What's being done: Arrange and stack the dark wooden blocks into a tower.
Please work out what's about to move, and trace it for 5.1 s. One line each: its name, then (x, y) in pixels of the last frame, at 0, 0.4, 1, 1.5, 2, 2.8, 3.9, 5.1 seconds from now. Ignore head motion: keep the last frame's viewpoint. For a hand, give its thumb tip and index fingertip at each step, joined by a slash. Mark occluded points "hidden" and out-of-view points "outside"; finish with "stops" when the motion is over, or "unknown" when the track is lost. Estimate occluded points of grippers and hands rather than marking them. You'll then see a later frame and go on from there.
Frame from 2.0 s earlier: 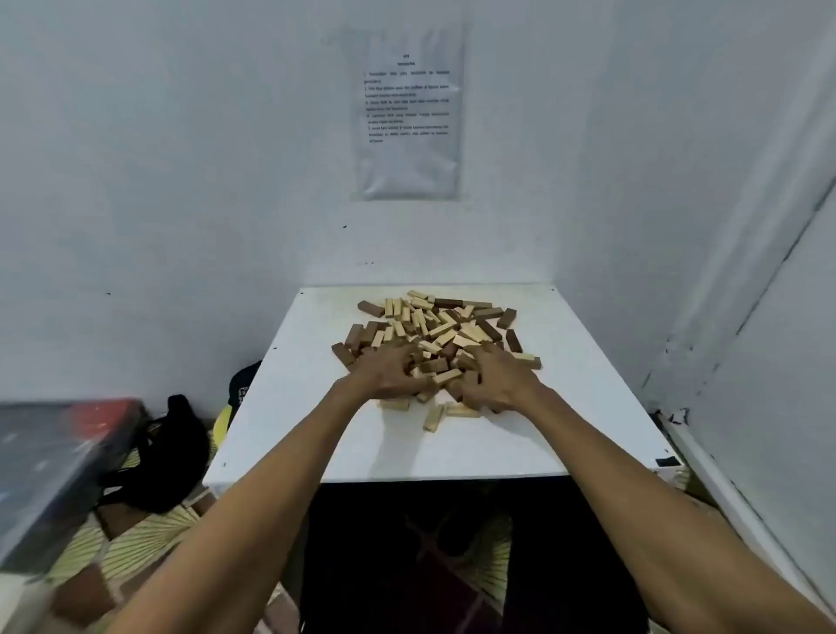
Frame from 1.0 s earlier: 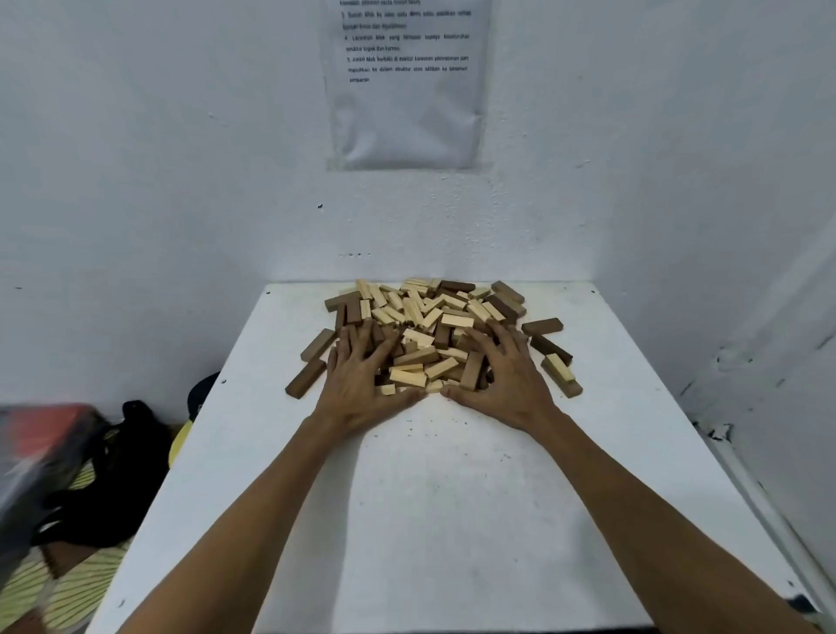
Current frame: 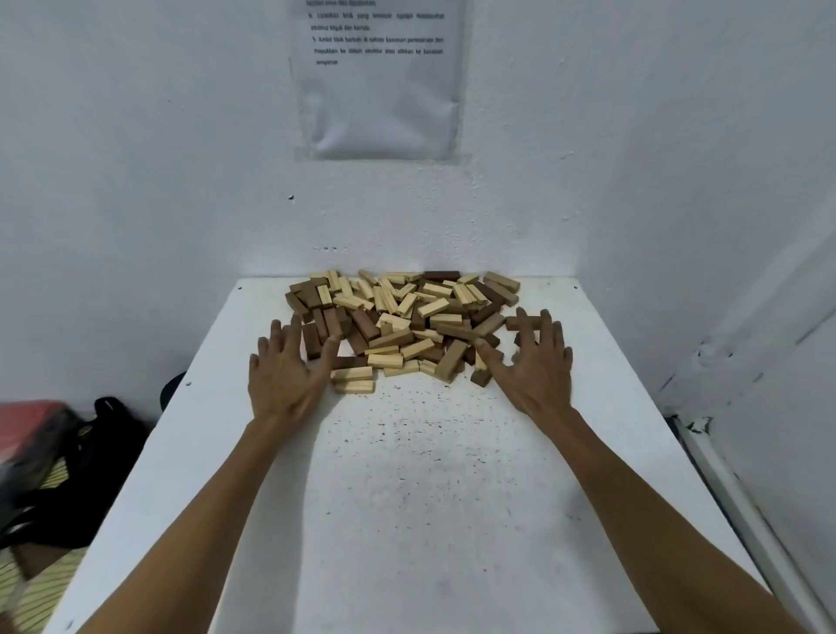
set of three brown wooden blocks: hidden hidden hidden hidden hidden (425, 437) (424, 428) (441, 446)
left hand: (332, 338)/(296, 318) (371, 315)/(347, 304) (415, 392)/(374, 326) (411, 375)/(409, 332) (413, 389)/(409, 368) (412, 440)/(417, 413) (422, 454)/(424, 419) (451, 472)/(428, 432)
right hand: (483, 341)/(519, 313) (450, 316)/(479, 297) (454, 344)/(481, 321) (496, 349)/(481, 323) (448, 392)/(468, 372) (453, 417)/(454, 417) (486, 400)/(489, 397) (460, 467)/(461, 416)

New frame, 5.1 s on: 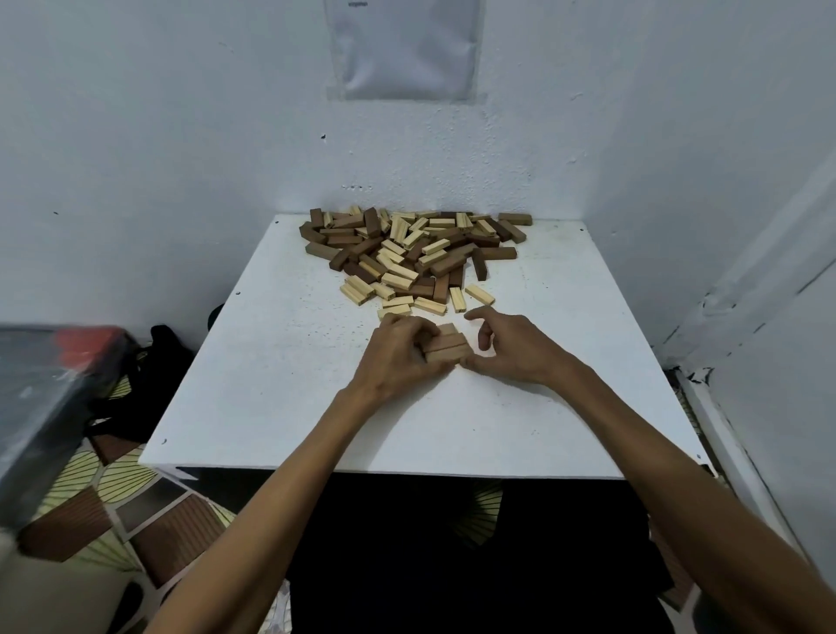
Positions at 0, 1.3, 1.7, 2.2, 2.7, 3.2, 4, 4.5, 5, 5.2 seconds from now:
set of three brown wooden blocks: (445, 344) (508, 359) (573, 354) (575, 351) (576, 351) (575, 352) (586, 348) stops
left hand: (452, 362)/(436, 333) (498, 382)/(483, 352) (558, 374)/(542, 346) (560, 372)/(549, 338) (560, 372)/(541, 335) (561, 371)/(543, 333) (575, 366)/(554, 327) (575, 367)/(555, 327) (575, 373)/(555, 319) (575, 372)/(559, 318)
right hand: (460, 359)/(464, 323) (522, 381)/(513, 341) (583, 378)/(574, 340) (587, 376)/(575, 338) (588, 377)/(575, 339) (586, 376)/(575, 338) (598, 372)/(585, 335) (599, 373)/(587, 334) stops

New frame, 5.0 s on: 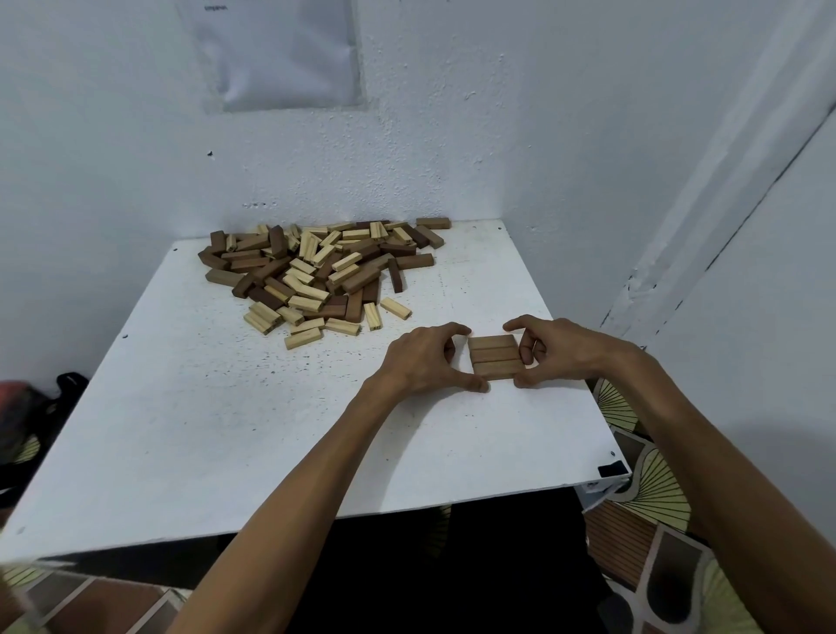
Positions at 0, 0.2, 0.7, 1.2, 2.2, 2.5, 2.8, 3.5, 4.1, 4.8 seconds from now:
set of three dark wooden blocks: hidden hidden hidden hidden (400, 267) (402, 275) (384, 339) (369, 385) (367, 381) (362, 376)
left hand: (489, 382)/(470, 326) (489, 381)/(474, 325) (440, 335)/(433, 316) (349, 288)/(357, 279) (366, 274)/(376, 272) (357, 280)/(367, 272) (330, 340)/(342, 325) (327, 374)/(356, 354) (347, 405)/(365, 343) (358, 402)/(352, 349)
right hand: (515, 381)/(504, 329) (516, 383)/(504, 333) (475, 331)/(475, 311) (392, 297)/(388, 283) (406, 273)/(419, 259) (412, 282)/(415, 271) (401, 348)/(399, 333) (383, 402)/(384, 357) (365, 409)/(383, 343) (372, 402)/(364, 345)

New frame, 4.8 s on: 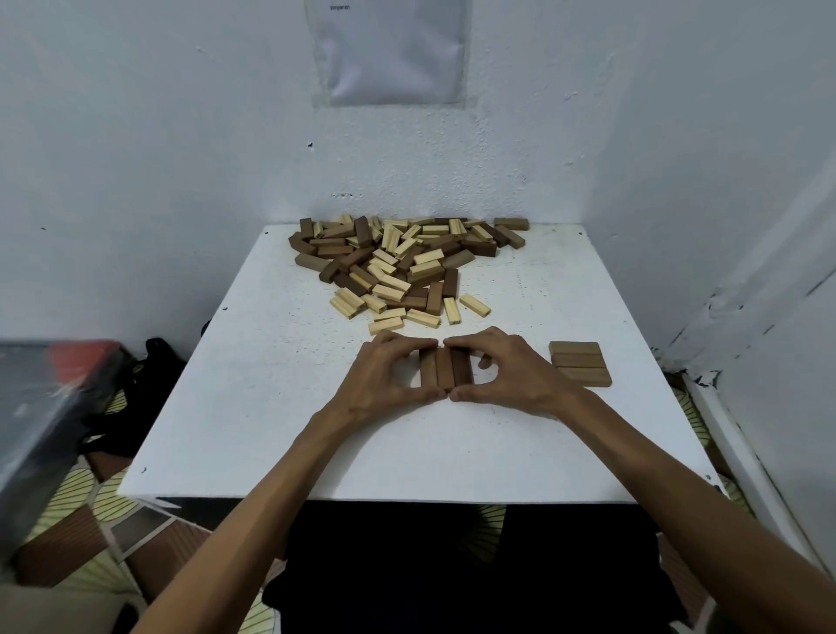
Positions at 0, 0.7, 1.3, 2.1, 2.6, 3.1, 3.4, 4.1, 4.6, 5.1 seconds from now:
set of three dark wooden blocks: (445, 367) (534, 359) (583, 358) stops
left hand: (441, 392)/(436, 340) (534, 378)/(530, 344) (589, 379)/(578, 342) (586, 379)/(574, 334) (589, 385)/(567, 319) (581, 388)/(556, 319) (581, 385)/(558, 318) (583, 386)/(561, 320) (586, 386)/(560, 317) (591, 386)/(560, 312)
right hand: (455, 394)/(448, 338) (545, 378)/(534, 339) (591, 378)/(579, 338) (594, 379)/(584, 330) (592, 381)/(583, 319) stops

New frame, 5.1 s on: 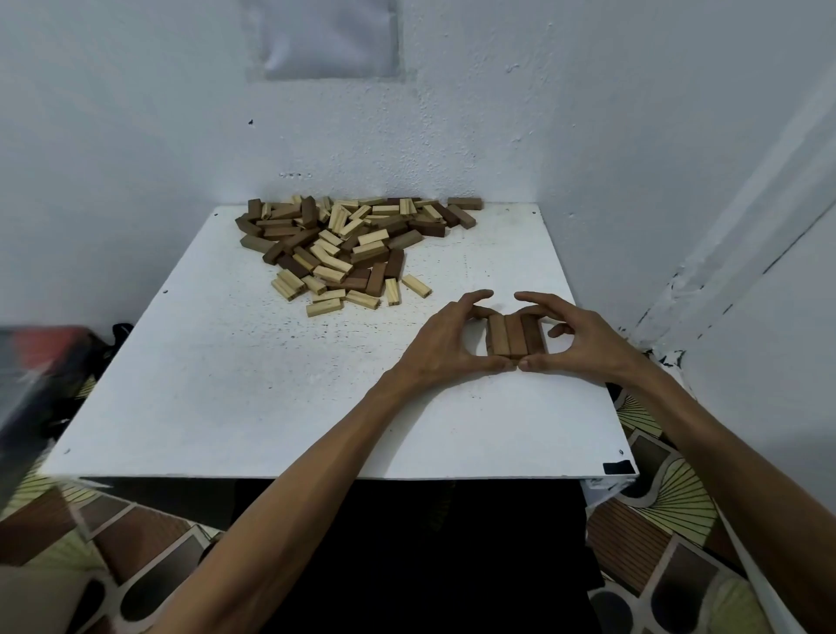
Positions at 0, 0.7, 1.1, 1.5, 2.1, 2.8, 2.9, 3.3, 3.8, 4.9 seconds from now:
left hand: (514, 364)/(491, 292) (510, 365)/(490, 294) (507, 364)/(488, 301) (498, 311)/(475, 285) unknown
right hand: (522, 365)/(518, 297) (517, 365)/(513, 299) (516, 366)/(512, 299) (531, 313)/(529, 284) (550, 289)/(528, 283) (512, 303)/(506, 284) (508, 314)/(502, 290) (518, 368)/(518, 299) (517, 367)/(520, 300) (518, 369)/(515, 310)

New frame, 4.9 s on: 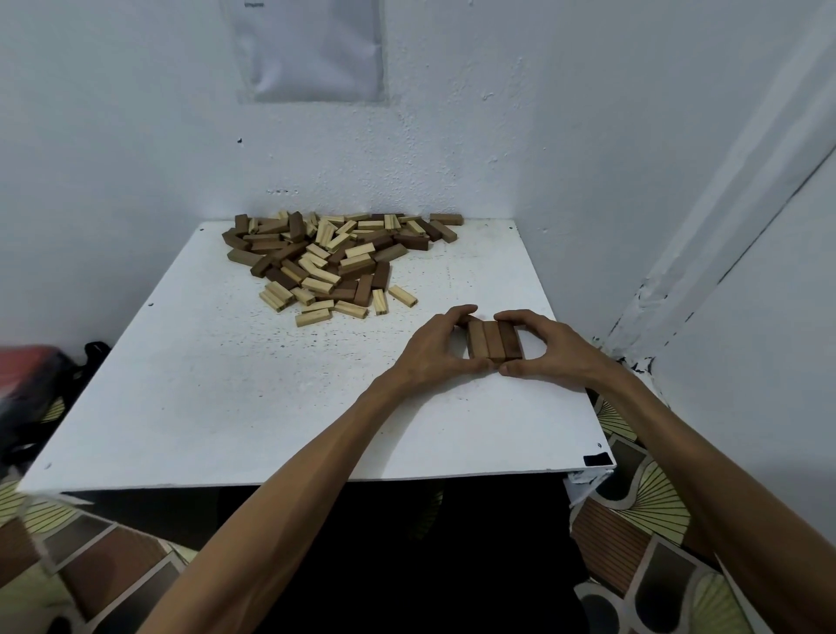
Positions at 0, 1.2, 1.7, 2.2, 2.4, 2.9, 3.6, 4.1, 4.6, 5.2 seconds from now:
set of three dark wooden blocks: hidden (343, 292) (334, 312) (343, 305) (346, 287) (372, 369) stops
left hand: (493, 365)/(473, 307) (326, 306)/(330, 295) (312, 318)/(319, 311) (340, 309)/(331, 303) (331, 297)/(329, 295) (333, 365)/(339, 351) (365, 395)/(355, 345) (361, 396)/(353, 363) stops
right hand: (502, 371)/(497, 316) (359, 290)/(365, 294) (353, 297)/(364, 302) (354, 291)/(380, 270) (352, 286)/(372, 288) (370, 389)/(379, 357) (382, 399)/(384, 334) (379, 392)/(383, 353) stops

